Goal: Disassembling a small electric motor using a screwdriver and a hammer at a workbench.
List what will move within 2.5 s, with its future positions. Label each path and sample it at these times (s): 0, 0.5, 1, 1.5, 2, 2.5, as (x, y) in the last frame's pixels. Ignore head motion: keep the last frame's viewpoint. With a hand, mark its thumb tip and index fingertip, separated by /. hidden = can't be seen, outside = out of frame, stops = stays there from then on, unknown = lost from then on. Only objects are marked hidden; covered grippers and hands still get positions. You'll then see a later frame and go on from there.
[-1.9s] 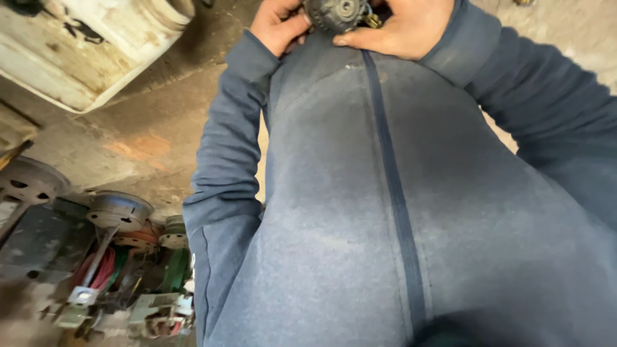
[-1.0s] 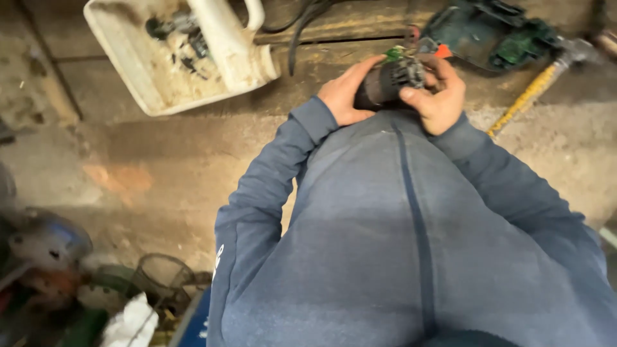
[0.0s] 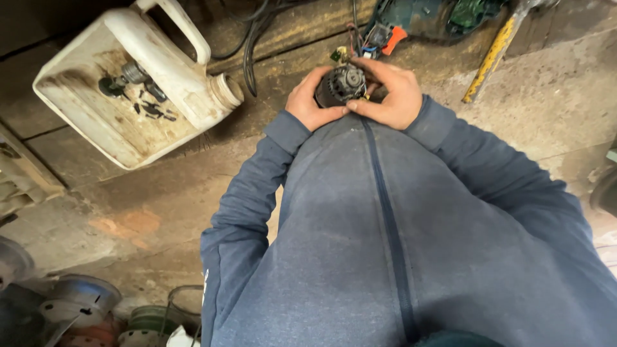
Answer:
black electric motor with attached wiring: (341, 86) (344, 80) (351, 80) (339, 90) (327, 110) (317, 106)
left hand: (346, 110)/(332, 67) (348, 109)/(330, 62) (350, 111)/(333, 62) (339, 118)/(328, 76) (317, 132)/(328, 92) (289, 80)/(337, 95)
right hand: (354, 106)/(357, 59) (363, 89)/(364, 43) (367, 83)/(368, 48) (358, 103)/(353, 59) (374, 83)/(370, 68) (353, 98)/(357, 87)

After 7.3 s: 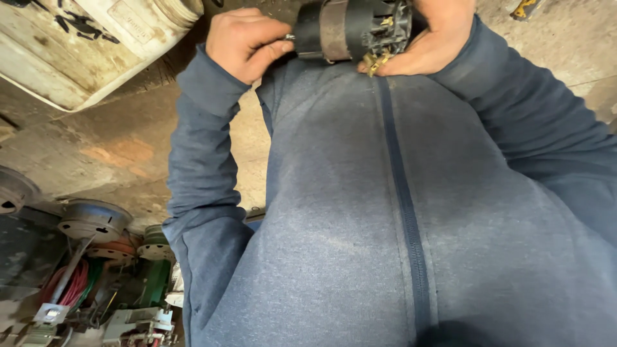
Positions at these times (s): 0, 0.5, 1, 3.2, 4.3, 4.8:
black electric motor with attached wiring: (351, 29) (348, 29) (348, 34) (324, 86) (317, 91) (317, 91)
yellow-handled screwdriver: hidden hidden hidden (497, 64) (457, 93) (415, 93)
left hand: (288, 45)/(287, 33) (289, 49)/(286, 35) (290, 55)/(289, 39) (391, 40)/(423, 36) (360, 99)/(382, 92) (352, 102)/(375, 89)

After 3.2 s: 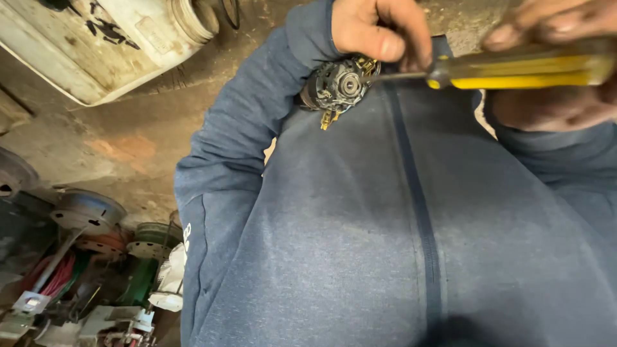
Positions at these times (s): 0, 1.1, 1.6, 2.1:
yellow-handled screwdriver: (492, 72) (457, 98) (418, 100) (423, 72)
hammer with worn yellow handle: (524, 31) (524, 31) (524, 31) (568, 33)
left hand: (400, 47)/(427, 48) (368, 102)/(387, 98) (359, 104)/(381, 94) (367, 87)/(375, 85)
right hand: (553, 70)/(529, 28) (491, 117)/(512, 60) unknown

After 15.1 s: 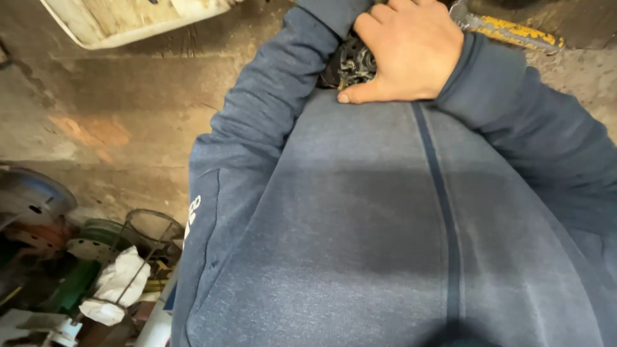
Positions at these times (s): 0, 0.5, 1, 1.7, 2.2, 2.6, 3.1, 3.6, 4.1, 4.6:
black electric motor with attached wiring: (349, 64) (420, 8) outside outside outside outside outside outside outside outside
right hand: (344, 94)/(370, 32) (481, 19)/outside outside (559, 2)/outside (418, 45)/outside (418, 42)/outside (411, 39)/outside (401, 14)/outside outside outside

